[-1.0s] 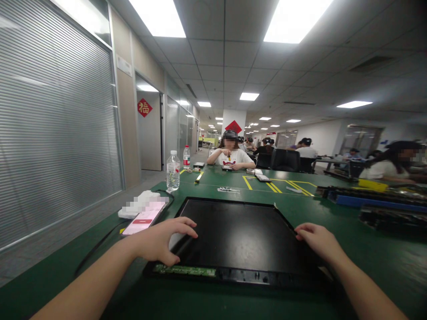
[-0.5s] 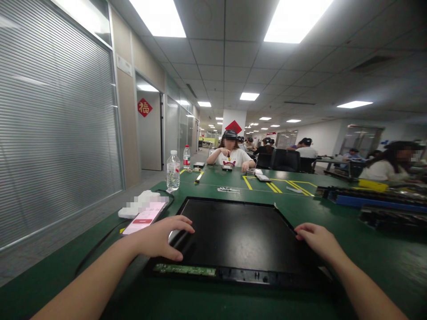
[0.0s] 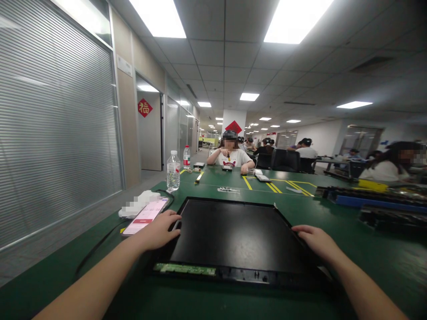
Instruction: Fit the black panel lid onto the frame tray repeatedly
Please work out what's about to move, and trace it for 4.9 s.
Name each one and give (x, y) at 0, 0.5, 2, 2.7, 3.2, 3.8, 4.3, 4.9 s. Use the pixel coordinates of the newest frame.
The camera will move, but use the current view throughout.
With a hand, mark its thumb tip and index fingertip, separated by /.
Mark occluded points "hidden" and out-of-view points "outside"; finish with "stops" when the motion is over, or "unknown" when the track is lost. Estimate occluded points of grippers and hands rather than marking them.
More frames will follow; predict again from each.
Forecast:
thin black panel lid: (236, 232) (235, 232) (236, 229) (235, 226) (235, 223) (235, 227) (236, 225) (238, 219)
black frame tray with green circuit strip: (238, 276) (237, 275) (237, 272) (238, 269) (237, 265) (237, 270) (236, 273) hidden
left hand: (180, 230)/(184, 219) (176, 225)/(183, 224) (169, 223)/(182, 215) (177, 216)/(179, 206) (180, 211)/(180, 203) (185, 216)/(188, 209) (188, 215)/(189, 213) (187, 207)/(185, 199)
right hand: (302, 234)/(293, 231) (308, 245)/(289, 235) (302, 240)/(291, 235) (303, 239)/(292, 234) (302, 240)/(292, 235) (304, 240)/(293, 235) (303, 239)/(292, 235) (298, 229)/(292, 230)

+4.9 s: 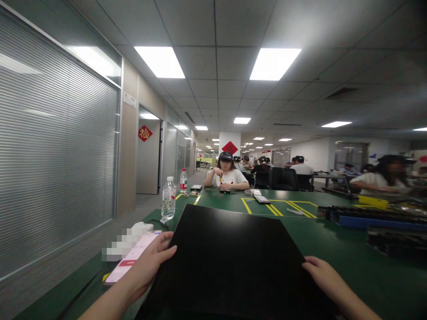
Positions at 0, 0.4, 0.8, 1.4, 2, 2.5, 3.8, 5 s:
thin black panel lid: (235, 259) (235, 251) (234, 250) (236, 249) (234, 249) (235, 249) (232, 250) (229, 258)
left hand: (179, 246)/(178, 235) (180, 248)/(178, 235) (178, 248)/(179, 226) (179, 246)/(180, 228) (178, 248)/(180, 231) (177, 247)/(179, 231) (174, 245)/(177, 227) (171, 244)/(173, 232)
right hand: (303, 263)/(297, 265) (302, 254)/(294, 246) (302, 254)/(292, 243) (303, 255)/(293, 246) (302, 256)/(292, 246) (301, 255)/(293, 246) (301, 260)/(288, 246) (299, 254)/(298, 251)

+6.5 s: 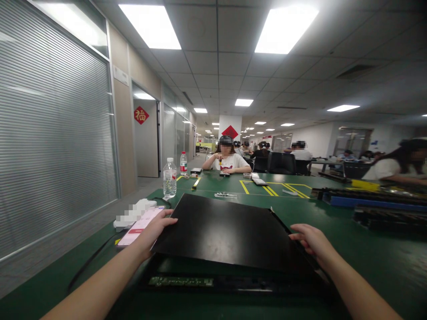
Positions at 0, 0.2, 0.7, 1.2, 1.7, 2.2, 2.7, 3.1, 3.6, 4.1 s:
left hand: (178, 220)/(177, 213) (180, 220)/(179, 212) (181, 221)/(181, 216) (183, 224)/(182, 217) (184, 225)/(183, 218) (184, 225)/(183, 218) (183, 225)/(182, 217) (185, 225)/(183, 217) (185, 224)/(184, 216) (183, 229)/(183, 228)
right hand: (293, 226)/(290, 227) (292, 227)/(291, 227) (292, 228)/(290, 230) (290, 232)/(289, 234) (290, 235)/(288, 236) stops

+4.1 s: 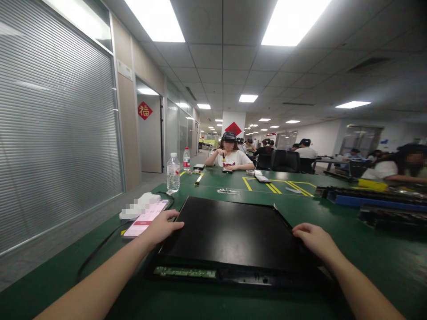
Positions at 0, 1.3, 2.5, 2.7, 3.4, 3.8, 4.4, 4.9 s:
black frame tray with green circuit strip: (238, 277) (238, 277) (238, 277) (238, 277) (238, 277) (236, 277) (241, 272) (239, 269)
left hand: (187, 222)/(186, 221) (182, 229)/(182, 227) (182, 262)/(199, 233) (179, 262)/(198, 233) (179, 232)/(183, 217) (186, 231)/(188, 218) (182, 220)/(179, 207) (181, 217)/(178, 204)
right hand: (297, 232)/(293, 233) (296, 232)/(293, 233) (281, 232)/(275, 222) (280, 230)/(275, 223) (299, 233)/(296, 233) (292, 233)/(295, 239) (297, 230)/(298, 227) (296, 232)/(295, 228)

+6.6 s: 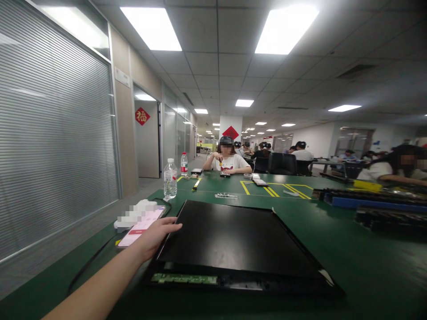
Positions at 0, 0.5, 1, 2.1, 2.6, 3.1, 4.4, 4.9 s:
thin black panel lid: (236, 237) (236, 235) (234, 231) (240, 217) (290, 222) (336, 226) (324, 222) (324, 220)
left hand: (184, 225)/(185, 219) (185, 227)/(185, 217) (186, 221)/(185, 208) (175, 209)/(182, 202) (183, 228)/(184, 216) (186, 248)/(191, 235) stops

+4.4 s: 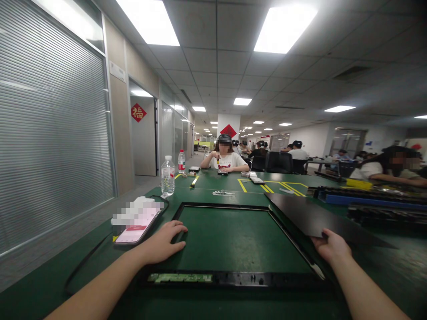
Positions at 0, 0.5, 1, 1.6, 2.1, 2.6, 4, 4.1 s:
thin black panel lid: (317, 218) (317, 216) (286, 205) (240, 210) (234, 205) (232, 223) (233, 228) (233, 228)
left hand: (185, 243)/(190, 232) (184, 243)/(189, 231) (181, 225)/(183, 213) (178, 214)/(179, 203) (174, 207)/(172, 195) (181, 219)/(180, 212) (182, 228)/(179, 216) (182, 229)/(179, 216)
right hand: (321, 229)/(320, 222) (322, 227)/(323, 221) (307, 217)/(304, 212) (301, 218)/(294, 206) (289, 221)/(285, 207) (284, 229)/(279, 220) (281, 231)/(276, 223) (281, 231)/(276, 223)

